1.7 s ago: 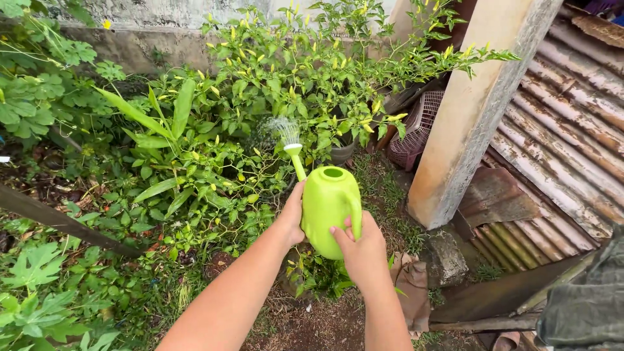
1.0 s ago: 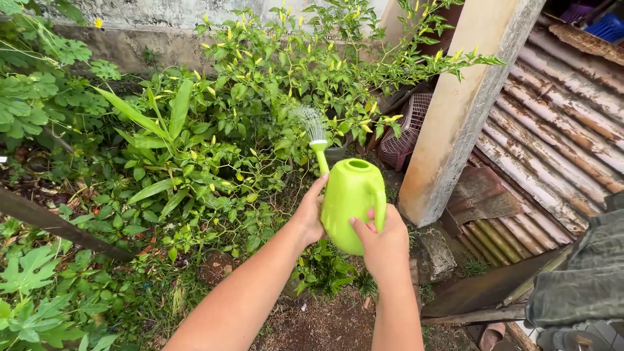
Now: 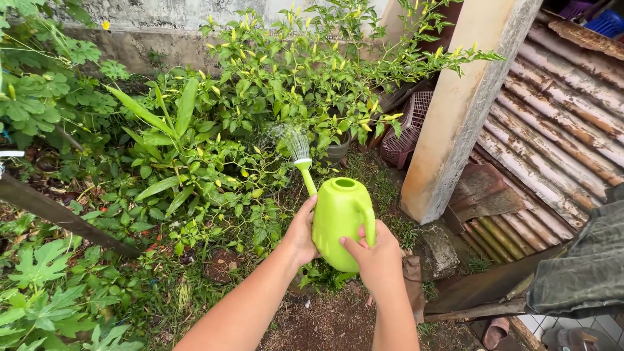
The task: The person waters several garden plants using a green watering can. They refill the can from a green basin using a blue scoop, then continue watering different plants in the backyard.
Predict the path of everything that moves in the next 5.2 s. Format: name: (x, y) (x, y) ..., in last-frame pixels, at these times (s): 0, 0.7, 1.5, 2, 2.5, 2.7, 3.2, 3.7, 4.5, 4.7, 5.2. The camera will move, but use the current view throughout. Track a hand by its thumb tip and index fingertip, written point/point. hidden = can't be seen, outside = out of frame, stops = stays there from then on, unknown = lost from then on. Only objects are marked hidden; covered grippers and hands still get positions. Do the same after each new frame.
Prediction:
green watering can: (341, 223) (359, 235) (314, 209) (320, 162) (318, 161) (320, 152) (310, 137) (305, 115) (360, 218) (359, 230) (344, 223)
left hand: (314, 196)/(335, 209) (335, 204)/(353, 217) (277, 196)/(287, 202) (276, 182)/(282, 184) (243, 184)/(243, 185) (277, 174)/(280, 171) (288, 150)/(291, 148) (286, 135)/(279, 130) (331, 213)/(340, 215) (331, 224)/(339, 227) (315, 219)/(322, 219)
right hand: (344, 241)/(360, 240) (355, 247)/(370, 242) (313, 218)/(329, 214) (322, 167)/(338, 165) (320, 163)/(336, 163) (322, 155)/(338, 154) (310, 136)/(327, 135) (304, 112)/(323, 113) (359, 221)/(379, 230) (359, 234)/(374, 238) (341, 231)/(358, 232)

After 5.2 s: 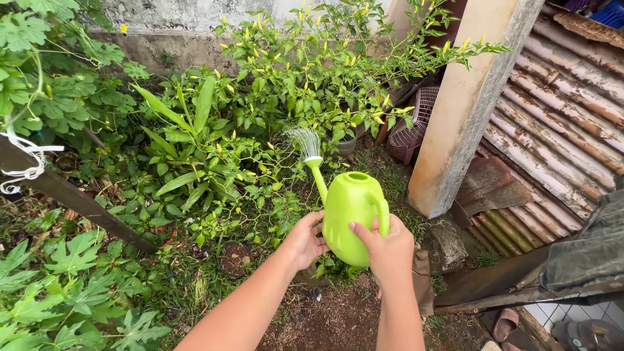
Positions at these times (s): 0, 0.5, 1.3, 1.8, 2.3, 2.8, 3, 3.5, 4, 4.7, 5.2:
green watering can: (354, 217) (365, 222) (360, 221) (365, 224) (375, 224) (327, 181) (304, 192) (330, 148) (369, 159) (376, 210) (361, 219)
left hand: (324, 214)/(330, 214) (335, 216)/(340, 220) (330, 217)/(340, 219) (337, 220)/(345, 222) (347, 219)/(354, 221) (297, 180)/(309, 182) (277, 192)/(288, 193) (265, 193)/(272, 192) (266, 191)/(273, 190) (314, 222)/(319, 221) (333, 222)/(334, 226)
right hand: (352, 225)/(369, 226) (362, 228)/(383, 236) (357, 228)/(376, 235) (363, 231)/(382, 238) (373, 230)/(390, 236) (326, 191)/(345, 196) (304, 201)/(322, 203) (333, 149)/(349, 149) (374, 158)/(391, 158) (377, 215)/(396, 221) (367, 227)/(379, 229)

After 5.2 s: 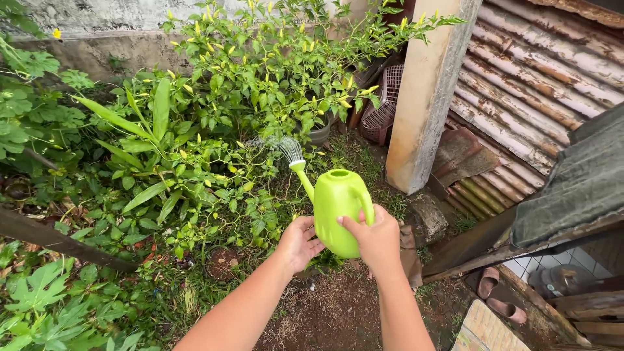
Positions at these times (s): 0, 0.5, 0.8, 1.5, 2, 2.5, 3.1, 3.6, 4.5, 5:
green watering can: (341, 212) (345, 203) (346, 215) (343, 213) (348, 209) (390, 242) (421, 253) (428, 188) (392, 114) (375, 120)
left hand: (313, 217)/(317, 220) (314, 207)/(318, 208) (309, 216)/(312, 216) (312, 220)/(315, 220) (314, 218)/(317, 219) (349, 229)/(349, 217) (385, 229)/(380, 210) (386, 179)/(379, 175) (373, 124)/(369, 136) (367, 132)/(358, 140)
right hand: (347, 220)/(359, 221) (348, 211)/(363, 214) (350, 221)/(364, 223) (347, 218)/(361, 220) (351, 216)/(367, 220) (397, 256)/(422, 262) (427, 271)/(452, 281) (445, 193)/(468, 204) (394, 109)/(411, 109) (375, 118)/(384, 117)

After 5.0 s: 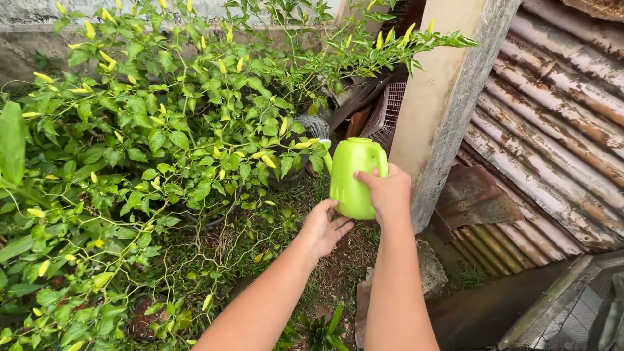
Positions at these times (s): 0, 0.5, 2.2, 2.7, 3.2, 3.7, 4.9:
green watering can: (357, 178) (359, 166) (359, 152) (360, 134) (368, 135) (365, 144) (432, 44)
left hand: (340, 198)/(333, 199) (341, 188)/(334, 185) unknown
right hand: (358, 175)/(372, 173) (360, 163)/(378, 167) (362, 146)/(374, 144) (362, 126)/(375, 121) (369, 126)/(386, 123) (366, 136)/(381, 133) outside/(463, 4)

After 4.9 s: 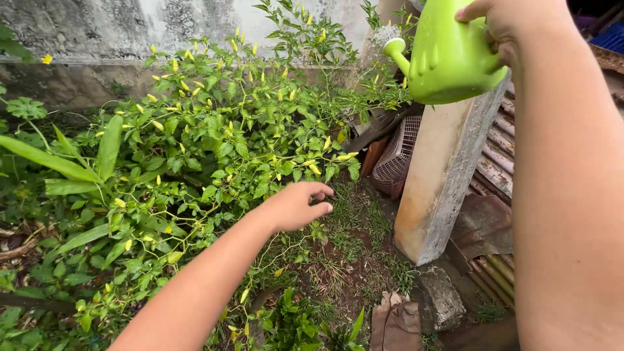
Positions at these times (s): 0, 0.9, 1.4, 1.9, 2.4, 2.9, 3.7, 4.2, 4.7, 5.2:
green watering can: (454, 51) (457, 56) (439, 66) (398, 121) (465, 153) (452, 131) (532, 198) (561, 201) (567, 168) (446, 179)
left hand: (327, 208)/(331, 195) (343, 160)/(344, 142) (315, 180)/(326, 163) (372, 196)/(362, 162) (374, 255)/(381, 218) (371, 234)/(372, 202) (413, 272)/(421, 252) (422, 281)/(423, 253) (389, 247)/(386, 219) (381, 200)/(377, 202)
right hand: (454, 7)/(484, 13) (543, 57)/(586, 48) (445, 36)/(474, 21) (400, 104)/(431, 104) (463, 139)/(494, 144) (455, 110)/(486, 114) (535, 182)/(570, 193) (558, 175)/(615, 204) (560, 136)/(620, 156) (448, 161)/(476, 157)

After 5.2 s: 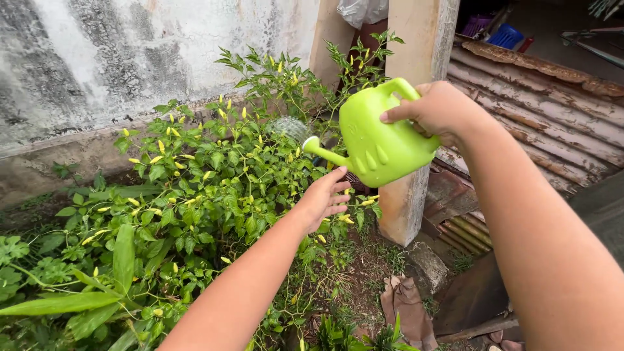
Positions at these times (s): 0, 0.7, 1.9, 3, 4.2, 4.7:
green watering can: (387, 134) (304, 110) (296, 115) (340, 96) (333, 178) (351, 185)
left hand: (348, 167)/(342, 173) (296, 154)/(290, 146) (218, 182)/(219, 179) (226, 191)/(229, 185) (210, 245)/(208, 248) (226, 257)/(224, 258)
right hand: (384, 119)/(400, 111) (300, 96)/(314, 88) (292, 102)/(305, 89) (330, 88)/(353, 80) (334, 172)/(339, 158) (346, 183)/(358, 174)

